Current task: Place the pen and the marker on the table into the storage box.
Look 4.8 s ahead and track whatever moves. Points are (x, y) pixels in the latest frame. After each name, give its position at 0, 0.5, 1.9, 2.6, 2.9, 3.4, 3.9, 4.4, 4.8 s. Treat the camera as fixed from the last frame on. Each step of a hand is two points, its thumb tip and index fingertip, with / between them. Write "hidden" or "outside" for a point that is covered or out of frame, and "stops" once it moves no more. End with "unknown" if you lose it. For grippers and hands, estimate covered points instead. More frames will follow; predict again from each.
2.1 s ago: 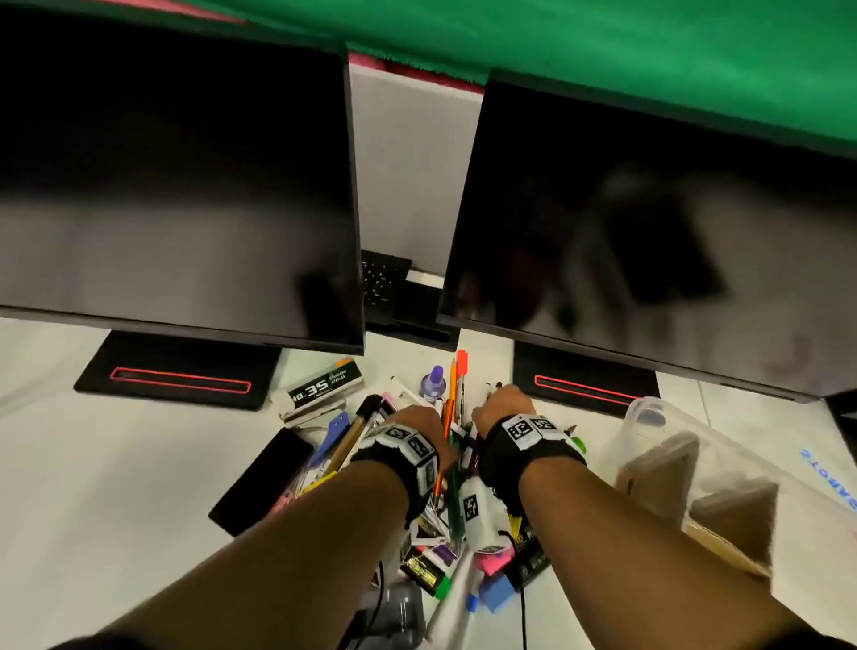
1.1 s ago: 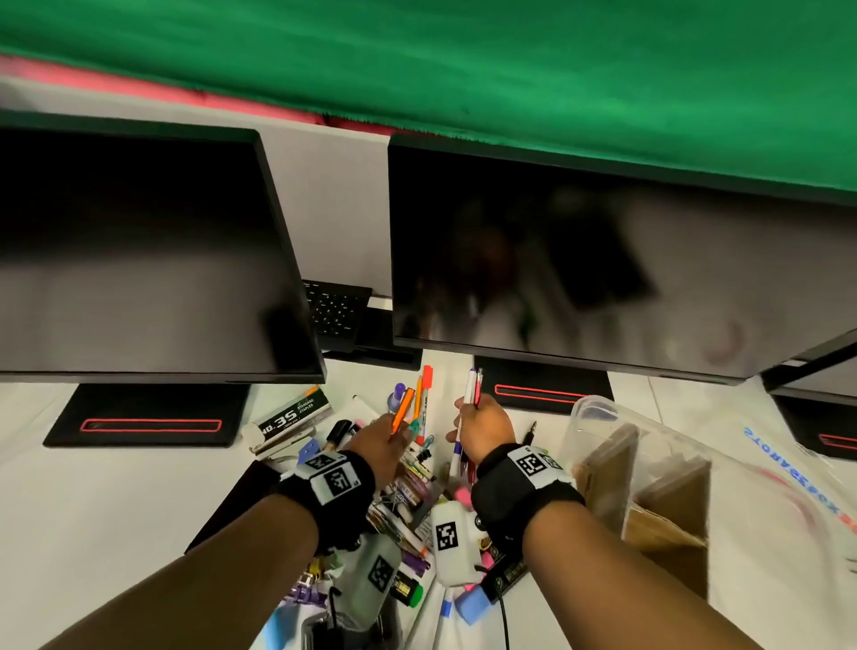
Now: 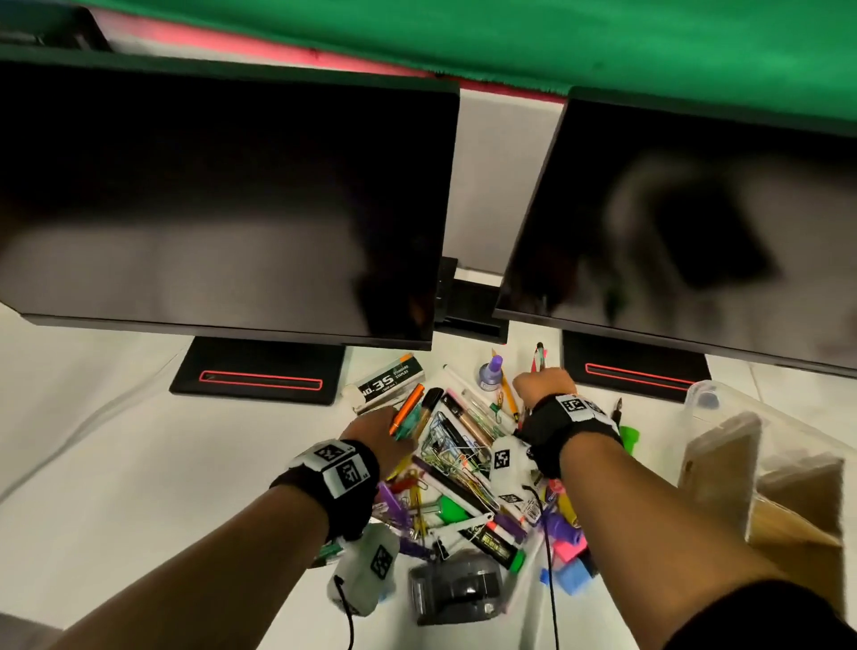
clear plastic storage box: (777, 503) (777, 503) (777, 503) (799, 525) (788, 509) (814, 507) stops
bunch of orange and teal pens: (406, 414) (440, 400) (662, 406) (709, 441) (680, 454) stops
bunch of red and white pens: (538, 362) (484, 382) (683, 453) (697, 466) stops
bunch of pink and blue highlighters and pens: (572, 556) (572, 556) (572, 556) (572, 556) (572, 556) (572, 556) (582, 544) (601, 529) (603, 545)
left hand: (414, 435)/(403, 424) (420, 425)/(412, 407) (703, 432)/(684, 435) (730, 464)/(704, 419) (715, 434)/(724, 418) (561, 469)/(566, 467) (532, 615)/(546, 625) (510, 600)/(528, 600) (544, 594)/(551, 592)
right hand: (523, 389)/(527, 393) (494, 398)/(489, 372) (682, 462)/(671, 459) (790, 623)/(763, 609) (789, 590)/(751, 596) (734, 564)/(712, 549) (619, 610)/(604, 588) (617, 551)/(588, 522) (609, 575)/(600, 551)

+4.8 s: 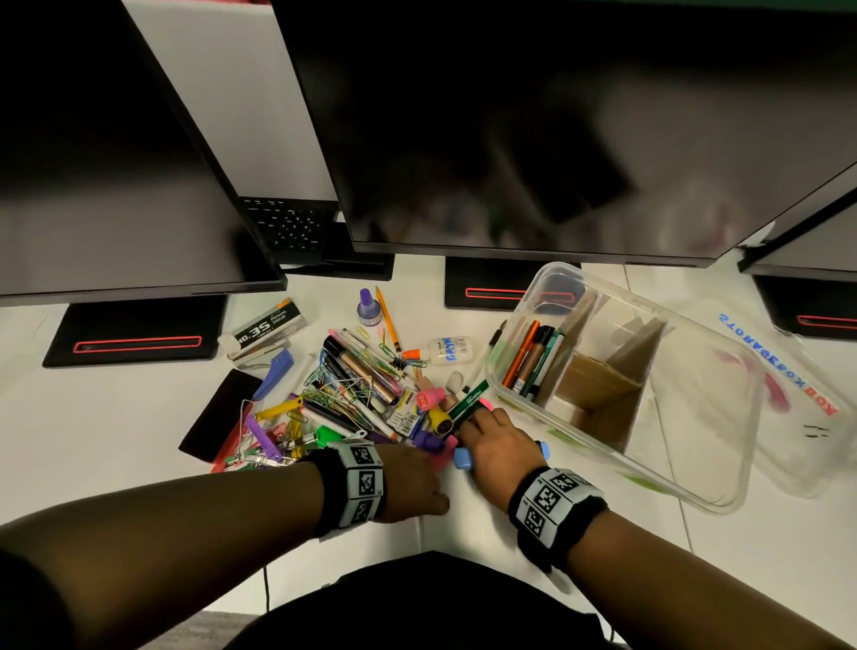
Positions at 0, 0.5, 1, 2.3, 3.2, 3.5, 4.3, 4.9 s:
bunch of pink and blue highlighters and pens: (485, 449) (486, 452) (500, 475) (473, 354) (480, 346) (467, 346) (362, 374) (542, 324)
bunch of white and pink pens: hidden hidden hidden (352, 367) (374, 359) (365, 347) (279, 351) (362, 320)
left hand: (409, 493)/(420, 492) (407, 476)/(417, 459) (421, 464)/(448, 440) (330, 371)/(342, 363) (347, 360)/(365, 343) (348, 353)/(349, 336) (266, 364)/(262, 355) (357, 336)/(340, 326)
right hand: (476, 471)/(469, 452) (484, 492)/(470, 473) (489, 481)/(481, 466) (450, 367)/(466, 363) (459, 366)/(481, 351) (444, 368)/(459, 357) (360, 385)/(359, 363) (504, 328)/(514, 326)

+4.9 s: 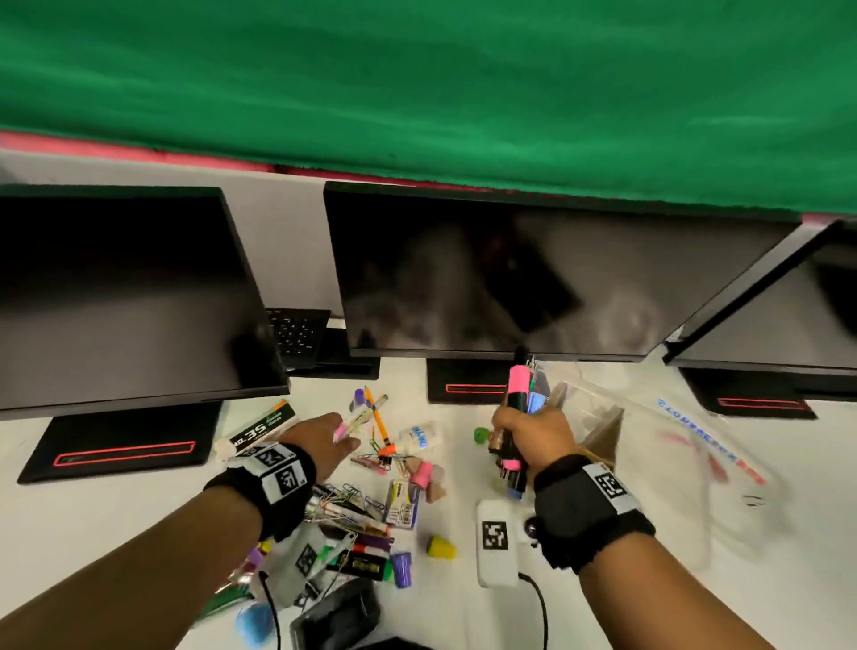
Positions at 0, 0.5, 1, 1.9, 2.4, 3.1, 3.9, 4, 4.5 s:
clear plastic storage box: (623, 456) (623, 456) (599, 458) (585, 453) (585, 449) (598, 459) stops
bunch of pink and blue highlighters and pens: (518, 415) (516, 437) (509, 431) stops
bunch of white and pink pens: (359, 418) (484, 401) (530, 430) (521, 437) stops
orange pencil bunched with purple pen: (378, 418) (378, 418) (378, 418) (373, 398) (409, 420) (333, 447) (331, 520) (332, 520) (334, 534)
bunch of pens with green highlighter: hidden hidden hidden hidden hidden hidden (352, 494) (352, 494) (388, 492)
left hand: (358, 434)/(340, 424) (491, 427)/(488, 420) (534, 428)/(529, 391) (391, 452)/(388, 437) (392, 461)/(388, 437) (312, 457)/(306, 462) (307, 542)/(316, 508) (306, 540)/(316, 508) (305, 533)/(319, 508)
right hand: (490, 421)/(498, 419) (538, 423)/(543, 426) (560, 519)/(560, 531) (545, 525)/(550, 527) (546, 507)/(553, 513) (500, 475)/(507, 469) (379, 518)/(361, 503) (379, 520)/(362, 507) (398, 507)/(396, 496)

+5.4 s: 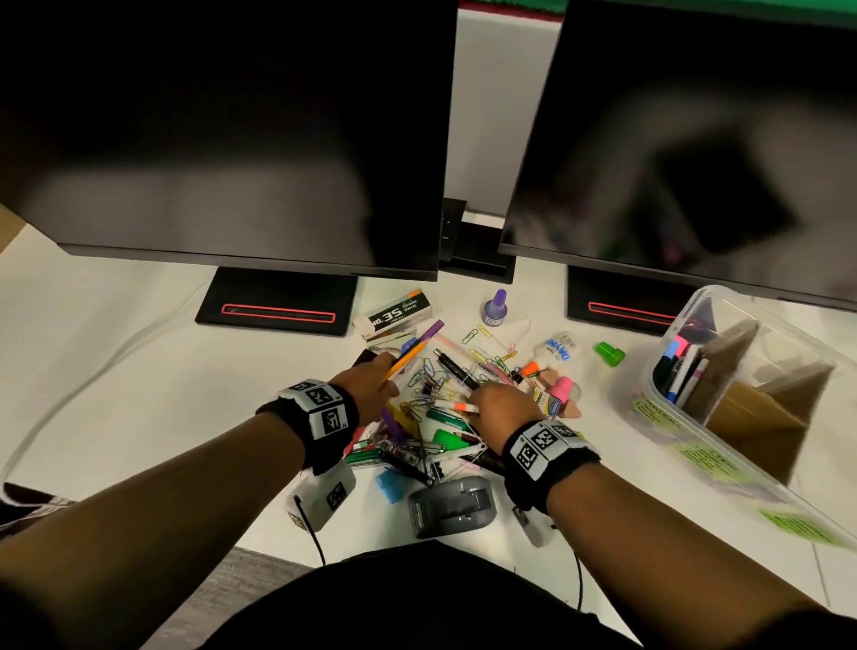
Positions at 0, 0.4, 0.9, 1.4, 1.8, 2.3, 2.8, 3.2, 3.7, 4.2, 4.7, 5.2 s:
orange pencil bunched with purple pen: (408, 355) (399, 351) (428, 358) (433, 367) (428, 332) (404, 339) (394, 356) (449, 384) (484, 419) (476, 409) (472, 377) (504, 400)
bunch of pens with green highlighter: (458, 406) (469, 377) (483, 382) (491, 374) (461, 364) (462, 333) (476, 332) (489, 406) (480, 455) (507, 457) (554, 436) (567, 450)
left hand: (393, 381)/(398, 374) (382, 377)/(385, 379) (407, 380)/(403, 370) (412, 386)/(405, 374) (418, 352)/(416, 348) (392, 356)/(394, 355) (387, 372)/(384, 369) (430, 399)/(429, 388) (453, 434)/(461, 418) (445, 415)/(447, 396) (457, 395)/(448, 369) (483, 422)/(481, 385)
right hand: (476, 411)/(476, 409) (470, 393)/(479, 384) (501, 395)/(499, 388) (500, 391)/(500, 379) (471, 375)/(472, 364) (469, 344)/(470, 338) (476, 350)/(482, 343) (504, 427)/(502, 413) (487, 468)/(485, 447) (534, 476)/(519, 452) (546, 472)/(555, 464) (587, 483)/(594, 463)

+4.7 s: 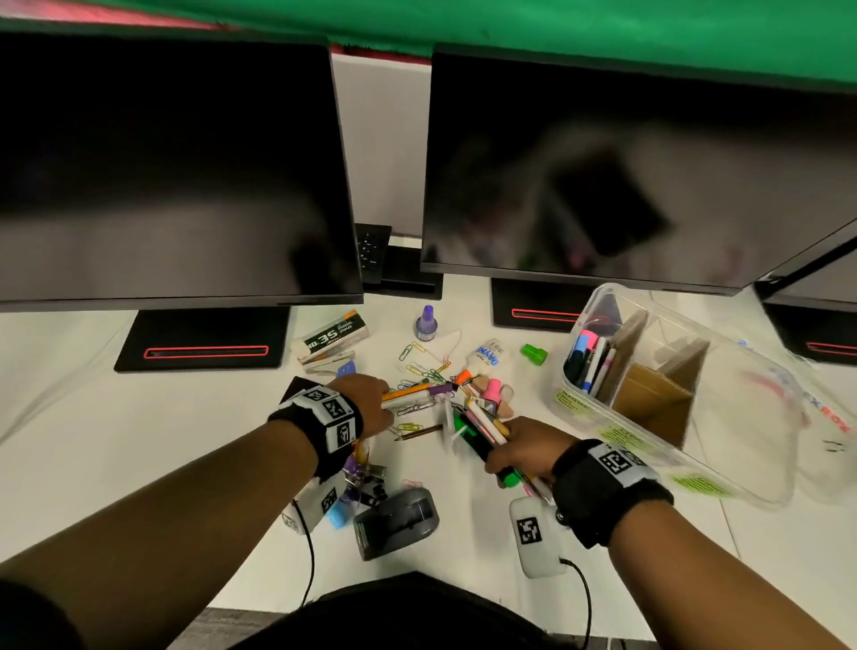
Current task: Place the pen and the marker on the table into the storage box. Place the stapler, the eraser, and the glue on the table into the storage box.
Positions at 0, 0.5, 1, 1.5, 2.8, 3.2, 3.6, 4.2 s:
orange pencil bunched with purple pen: (408, 391) (442, 410) (444, 412) (429, 377) (616, 314) (611, 339) (591, 347) (591, 347)
bunch of pens with green highlighter: (490, 437) (505, 449) (498, 447) (593, 366) (603, 356) stops
left hand: (394, 410)/(386, 387) (424, 433)/(420, 398) (418, 422)/(417, 401) (421, 394)/(407, 394) (616, 354)/(603, 347) (613, 367)/(602, 337) (515, 350)/(529, 346) (314, 414)/(316, 396)
right hand: (482, 471)/(490, 462) (521, 476)/(527, 456) (517, 471)/(525, 458) (573, 358)/(569, 358) (638, 457)/(622, 433) (640, 459)/(623, 438) (616, 420)/(607, 406) (413, 547)/(379, 483)

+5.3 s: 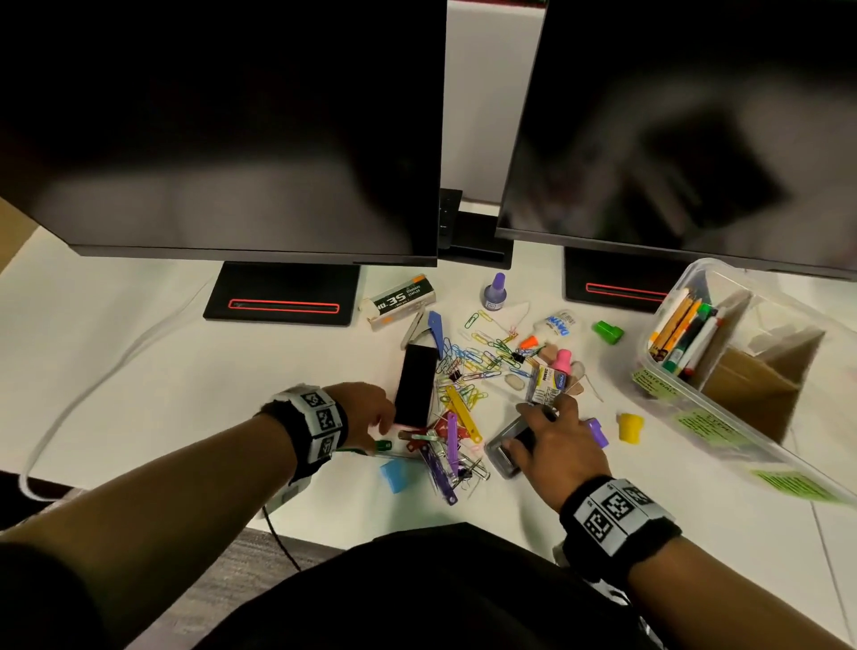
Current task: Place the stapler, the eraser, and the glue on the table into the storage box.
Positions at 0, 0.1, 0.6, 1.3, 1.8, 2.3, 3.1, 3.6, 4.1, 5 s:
grey stapler: (518, 441) (518, 440) (533, 435) (533, 435) (533, 435) (533, 435) (521, 446) (556, 426) (621, 422) outside
black rectangular board eraser: (415, 386) (415, 386) (415, 386) (415, 386) (415, 386) (415, 386) (421, 381) (437, 349) (491, 335) (653, 401)
short brown pencil: hidden hidden (483, 402) (675, 337) (673, 325) (678, 319) (665, 326) stops
left hand: (379, 448)/(384, 425) (385, 453)/(391, 436) (420, 394)/(425, 389) (424, 378)/(429, 342) (420, 383)/(428, 341) (431, 400)/(427, 390) (424, 377)/(436, 345) (442, 387)/(441, 334) (480, 366)/(494, 300) (625, 415)/(677, 360)
right hand: (509, 440)/(522, 406) (512, 436)/(521, 401) (487, 406)/(482, 389) (661, 319)/(699, 291) (671, 331)/(681, 323) (666, 326)/(670, 320) (516, 445)/(505, 416) (530, 432)/(545, 395) (559, 424)/(586, 394) (806, 437)/(798, 430)

